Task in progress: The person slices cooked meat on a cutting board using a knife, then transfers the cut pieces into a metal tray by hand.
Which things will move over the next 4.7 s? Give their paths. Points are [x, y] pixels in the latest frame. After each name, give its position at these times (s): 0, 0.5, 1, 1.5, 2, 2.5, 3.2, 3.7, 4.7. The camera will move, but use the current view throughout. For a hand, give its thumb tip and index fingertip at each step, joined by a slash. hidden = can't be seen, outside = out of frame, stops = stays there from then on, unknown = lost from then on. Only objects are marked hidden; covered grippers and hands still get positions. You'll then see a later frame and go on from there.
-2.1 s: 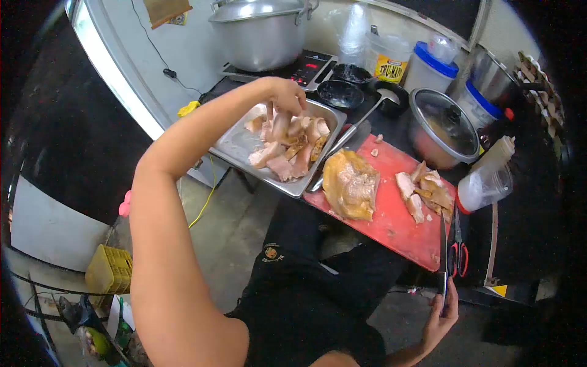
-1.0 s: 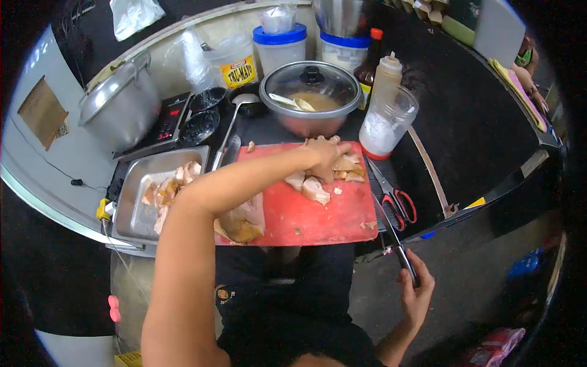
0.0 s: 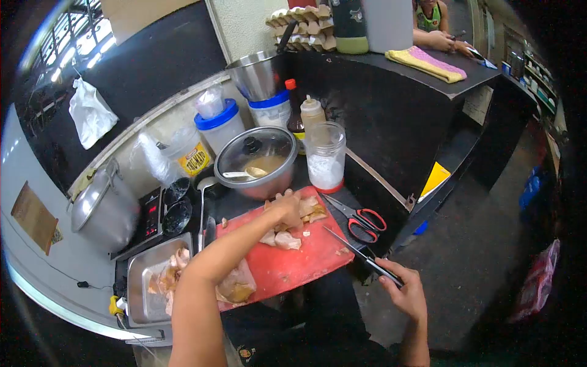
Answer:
black-handled kitchen knife: [362, 256] [368, 260] [380, 265] [388, 269] [376, 269] [364, 272] [351, 275] [352, 272] [364, 273]
large handful of cut meat strips: [301, 210] [299, 214] [292, 216] [277, 222] [204, 223] [165, 279] stops
left hand: [298, 231]/[299, 195] [294, 231]/[297, 207] [290, 227]/[293, 208] [276, 222]/[285, 212] [206, 225]/[214, 207] [154, 271]/[154, 265] [193, 248]/[193, 231] [273, 220]/[274, 208] [275, 216]/[282, 209]
right hand: [381, 280]/[379, 260] [386, 285]/[386, 266] [396, 291]/[397, 271] [403, 293]/[404, 275] [393, 292]/[392, 273] [381, 293]/[378, 273] [371, 298]/[368, 279] [373, 296]/[371, 277] [380, 297]/[378, 277]

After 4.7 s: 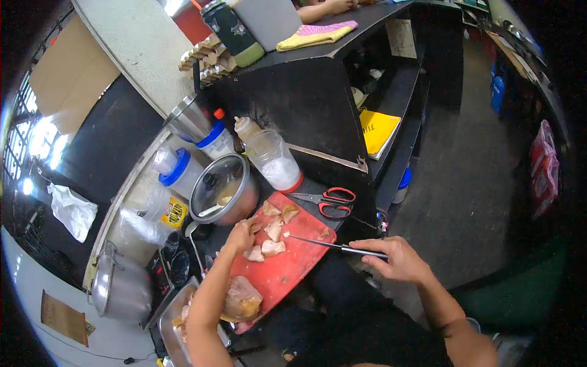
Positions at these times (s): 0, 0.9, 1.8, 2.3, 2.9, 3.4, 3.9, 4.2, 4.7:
black-handled kitchen knife: [338, 247] [338, 250] [323, 246] [342, 236] [339, 239] [334, 244] [332, 246] [343, 239] [338, 241]
small handful of pale and brown meat pieces: [252, 239] [258, 253] hidden hidden hidden hidden hidden hidden hidden
small handful of browned meat pieces: [280, 211] [280, 211] [280, 211] [284, 211] [293, 206] [190, 274] hidden hidden hidden
left hand: [255, 231]/[259, 222] [264, 263]/[259, 251] [189, 283]/[187, 272] [287, 227]/[273, 211] [296, 221]/[294, 210] [198, 276]/[190, 271] [209, 272]/[208, 258] [272, 255]/[270, 224] [284, 250]/[282, 221]
right hand: [365, 261]/[353, 245] [362, 262]/[351, 245] [354, 258]/[343, 245] [371, 250]/[359, 235] [365, 253]/[355, 238] [361, 258]/[351, 241] [359, 261]/[348, 244] [371, 253]/[359, 237] [362, 252]/[353, 238]

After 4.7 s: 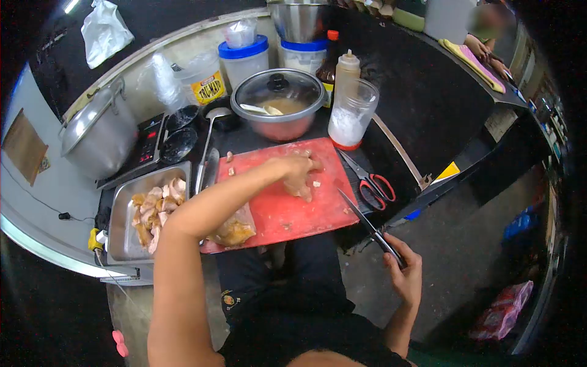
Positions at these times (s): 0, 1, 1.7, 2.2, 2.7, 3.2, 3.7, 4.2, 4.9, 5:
black-handled kitchen knife: [372, 229] [373, 235] [377, 238] [338, 226] [331, 233] [298, 238] [287, 239] [316, 225] [315, 211] [312, 216]
large golden-skinned meat chunk: [233, 228] [233, 228] [233, 228] [233, 228] [233, 228] [224, 218] [230, 217] [258, 200] [277, 191] [276, 191]
small handful of pale meat pieces: [301, 183] [300, 185] [269, 156] [139, 204] hidden hidden hidden hidden hidden hidden
left hand: [303, 197]/[319, 170] [298, 197]/[311, 184] [270, 166]/[272, 155] [138, 213]/[136, 204] [174, 223]/[179, 190] [209, 238]/[208, 190] [218, 235]/[215, 201] [246, 218]/[241, 186] [285, 205]/[275, 180] [286, 206]/[275, 181]
right hand: [386, 255]/[387, 237] [387, 262]/[388, 242] [390, 267]/[392, 247] [363, 252]/[358, 232] [355, 256]/[352, 236] [316, 252]/[306, 235] [299, 249]/[291, 233] [323, 238]/[318, 222] [334, 247]/[327, 215] [332, 251]/[323, 218]

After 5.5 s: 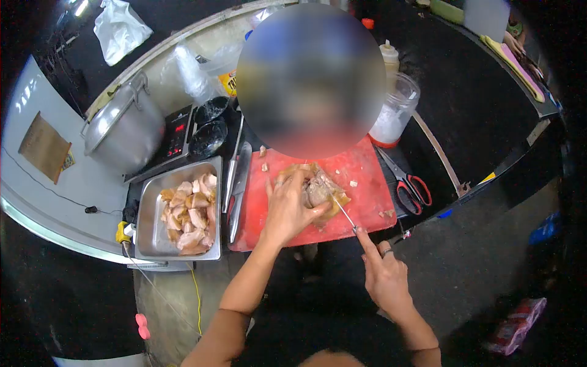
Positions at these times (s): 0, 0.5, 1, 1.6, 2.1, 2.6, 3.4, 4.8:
black-handled kitchen knife: [352, 224] [355, 224] [356, 222] [339, 200] [341, 201] [340, 203] [340, 201] [350, 225]
right hand: [366, 259]/[361, 229] [369, 256]/[363, 226] [370, 259]/[363, 224] [354, 236]/[346, 203] [356, 237]/[347, 204] [353, 235]/[349, 210] [355, 239]/[349, 217] [355, 258]/[356, 231]

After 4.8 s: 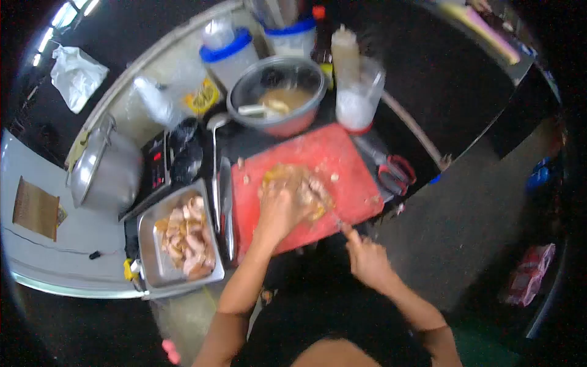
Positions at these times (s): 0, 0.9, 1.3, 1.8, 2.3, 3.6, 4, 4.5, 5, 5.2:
black-handled kitchen knife: [338, 219] [321, 200] [311, 188] [311, 186] [313, 190] [331, 213] [331, 215] [335, 219] [328, 214] [318, 206]
large golden-skinned meat chunk: [296, 191] [293, 190] [292, 189] [293, 189] [292, 190] [295, 190] [292, 192] [286, 191] [281, 193] [280, 192]
left hand: [311, 207]/[298, 176] [312, 208]/[295, 182] [310, 208]/[296, 184] [310, 209]/[296, 185] [307, 207]/[295, 179] [311, 209]/[301, 184] [311, 207]/[300, 187] [306, 208]/[294, 183] [299, 216]/[287, 184] [307, 218]/[300, 193]
right hand: [349, 249]/[345, 224] [337, 225]/[332, 210] [332, 215]/[323, 196] [329, 215]/[321, 195] [326, 220]/[323, 201] [346, 242]/[340, 222] [345, 244]/[339, 224] [348, 248]/[344, 226] [340, 234]/[338, 218] [330, 225]/[325, 207]

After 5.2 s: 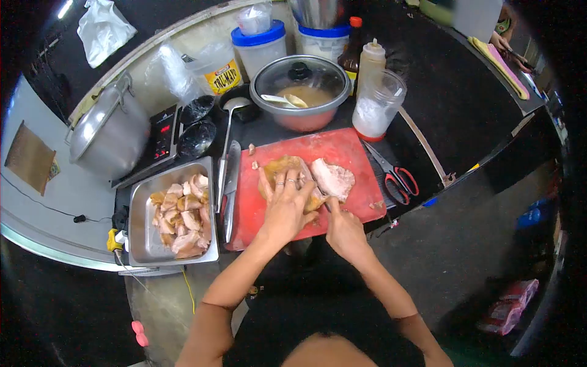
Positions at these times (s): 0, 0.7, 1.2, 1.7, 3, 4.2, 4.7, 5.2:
black-handled kitchen knife: [326, 202] [400, 184] [464, 264] [430, 215] [348, 195] [359, 221] [356, 188] [386, 187]
large golden-skinned meat chunk: [290, 182] [256, 174] stops
left hand: [314, 211]/[313, 184] [319, 208]/[323, 182] [333, 203]/[340, 161] [329, 204]/[325, 166] [313, 218]/[307, 191] [313, 221]/[309, 196] [315, 223]/[308, 194] [332, 218]/[330, 180]
right hand: [334, 222]/[332, 203] [441, 245]/[432, 223] [422, 346]/[419, 321] [450, 262]/[453, 231] [342, 224]/[345, 226] [352, 251]/[355, 243] [349, 220]/[353, 214] [373, 218]/[373, 209]

